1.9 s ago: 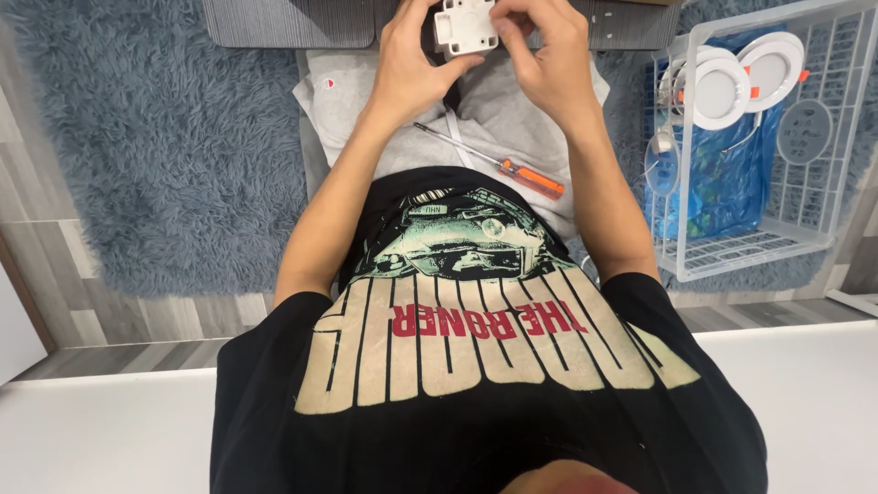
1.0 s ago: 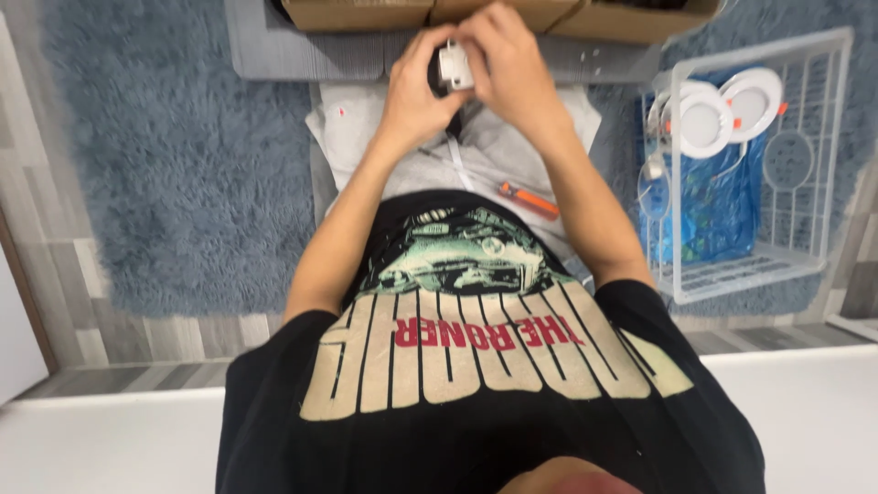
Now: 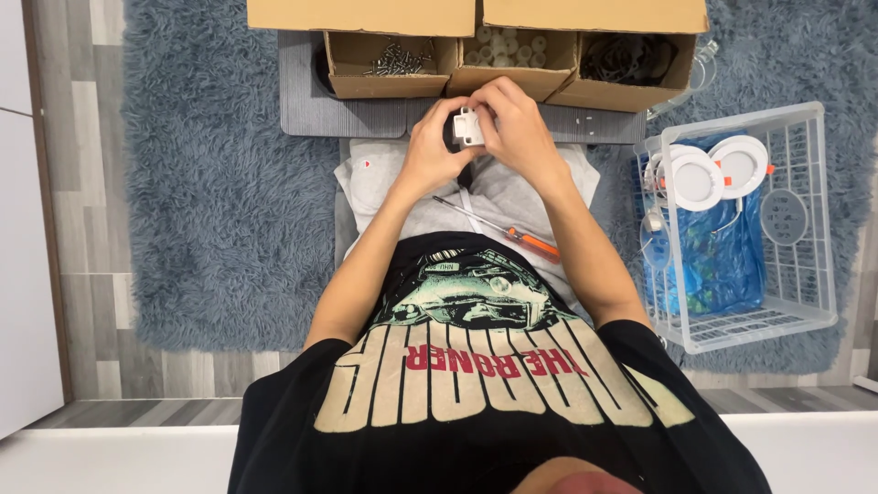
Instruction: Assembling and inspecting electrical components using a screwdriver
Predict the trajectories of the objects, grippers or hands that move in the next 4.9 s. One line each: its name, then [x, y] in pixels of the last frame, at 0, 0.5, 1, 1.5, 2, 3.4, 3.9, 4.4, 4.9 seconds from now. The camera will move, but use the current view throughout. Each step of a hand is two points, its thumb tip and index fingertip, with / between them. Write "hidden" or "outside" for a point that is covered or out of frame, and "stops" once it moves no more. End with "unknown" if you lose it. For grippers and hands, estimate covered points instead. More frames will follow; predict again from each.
right hand: [482, 112]/[473, 107] [484, 114]/[475, 109] [484, 114]/[476, 109] [485, 115]/[477, 110] [487, 115]/[479, 110] [485, 113]/[479, 113] [483, 113]/[477, 112] [497, 133]/[490, 132] [498, 139]/[489, 135]

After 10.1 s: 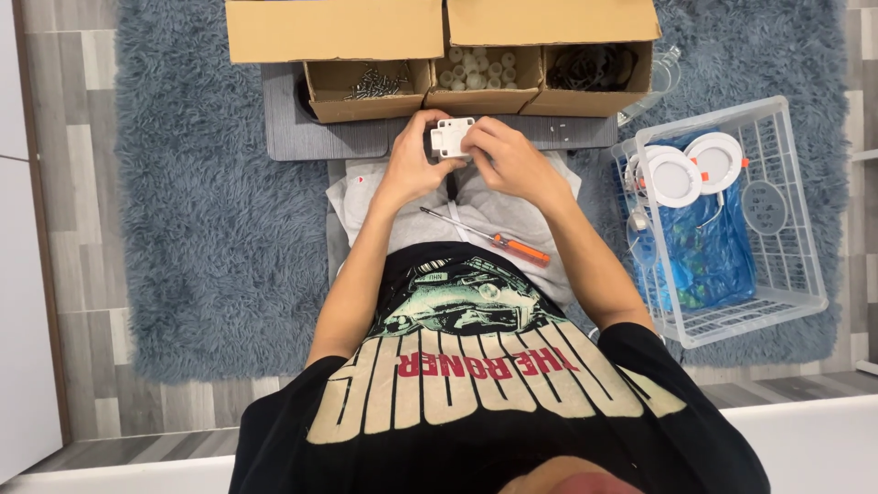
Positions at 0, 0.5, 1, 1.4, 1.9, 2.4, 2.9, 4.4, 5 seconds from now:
white square plastic socket block: [453, 137] [453, 137] [455, 138] [454, 137] [454, 136] [453, 135] [441, 159] [450, 198] [450, 197]
left hand: [464, 168]/[445, 120] [465, 169]/[446, 121] [464, 168]/[446, 121] [465, 167]/[446, 120] [463, 168]/[446, 120] [464, 163]/[445, 117] [442, 154]/[441, 128] [442, 198]/[451, 168] [443, 202]/[446, 166]
right hand: [472, 146]/[470, 154] [472, 144]/[470, 154] [472, 146]/[470, 153] [473, 144]/[469, 152] [474, 144]/[470, 150] [488, 136]/[481, 137] [489, 141]/[483, 138] [461, 224]/[454, 186] [463, 221]/[461, 169]

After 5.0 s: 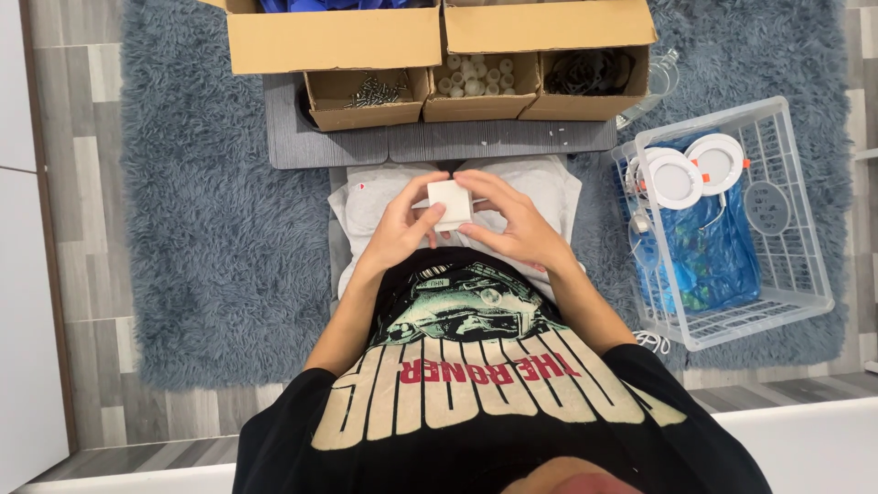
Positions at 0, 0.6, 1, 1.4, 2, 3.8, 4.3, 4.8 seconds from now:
left hand: [442, 209]/[444, 173] [442, 209]/[445, 173] [438, 208]/[442, 171] [445, 217]/[436, 166] [452, 225]/[446, 175] [468, 198]/[467, 176] [502, 224]/[504, 202] [491, 221]/[492, 202]

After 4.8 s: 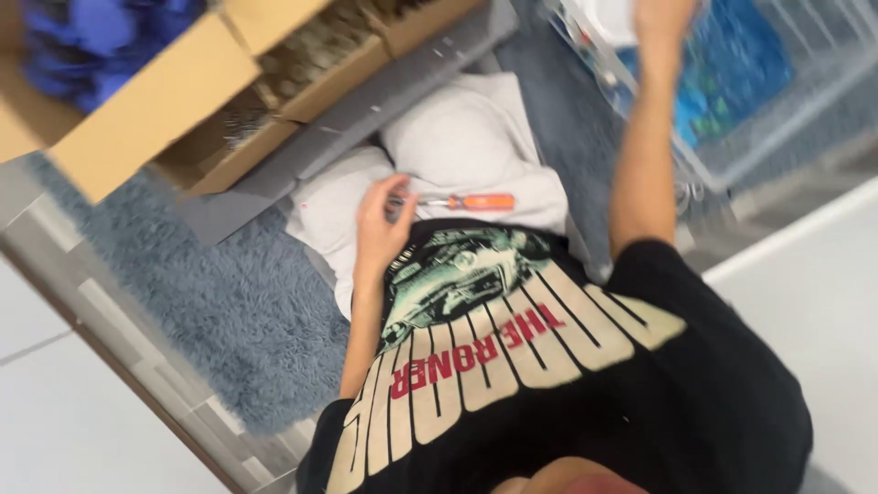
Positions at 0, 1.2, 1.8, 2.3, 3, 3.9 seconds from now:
white downlight trim ring: [617, 16] [428, 149] [344, 221] [331, 216] [285, 206] hidden
white round diffuser disc: [620, 14] [429, 148] hidden hidden [292, 204] [296, 63]
metal downlight housing with orange clips: hidden hidden [337, 225] [334, 224] [344, 240] [353, 119]
left hand: [416, 196]/[407, 176] [418, 227]/[357, 177] [382, 230]/[309, 176] [350, 223]/[328, 159] [257, 214]/[286, 207] [18, 46]/[3, 24]
right hand: outside [446, 128]/[449, 105] [344, 214]/[317, 187] [335, 225]/[320, 185] [353, 212]/[319, 198] [360, 82]/[319, 59]

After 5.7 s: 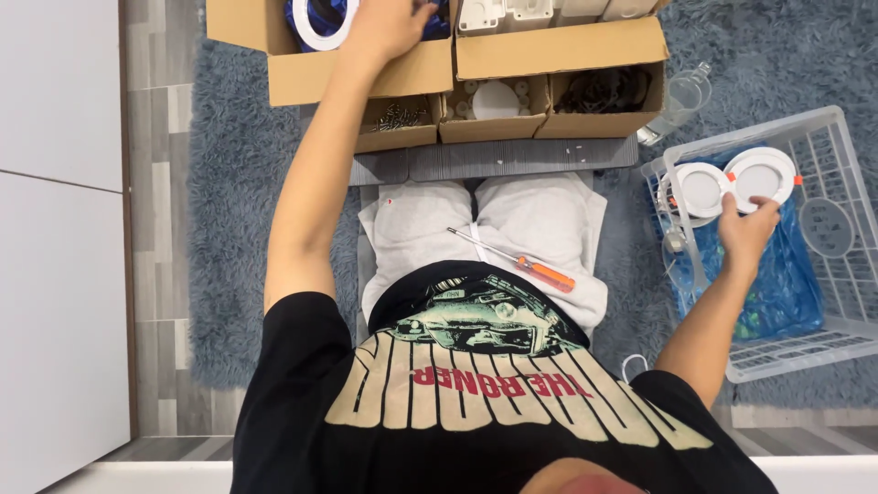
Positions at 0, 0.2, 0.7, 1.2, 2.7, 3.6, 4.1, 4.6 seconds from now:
metal downlight housing with orange clips: [423, 7] [419, 12] [408, 28] stops
white downlight trim ring: [700, 189] [700, 189] [709, 196] [679, 205] [470, 221] [442, 198] [428, 177] [419, 170]
white round diffuser disc: [700, 189] [700, 189] [709, 196] [679, 205] hidden [455, 198] [461, 182] [495, 120]
metal downlight housing with orange clips: hidden hidden hidden hidden [502, 222] [508, 240] [516, 223] [543, 167]
left hand: [428, 7]/[420, 8] [432, 14]/[424, 5] [429, 99]/[415, 92] [509, 239]/[508, 201] [486, 224]/[494, 177] [438, 194]/[452, 193] [430, 185]/[446, 172] [412, 185]/[428, 161]
right hand: [729, 195]/[754, 198] [710, 199]/[734, 205] [729, 196]/[726, 207] [723, 206]/[740, 180] [502, 224]/[498, 195] [499, 240]/[486, 211] [502, 234]/[489, 191] [537, 153]/[522, 122]

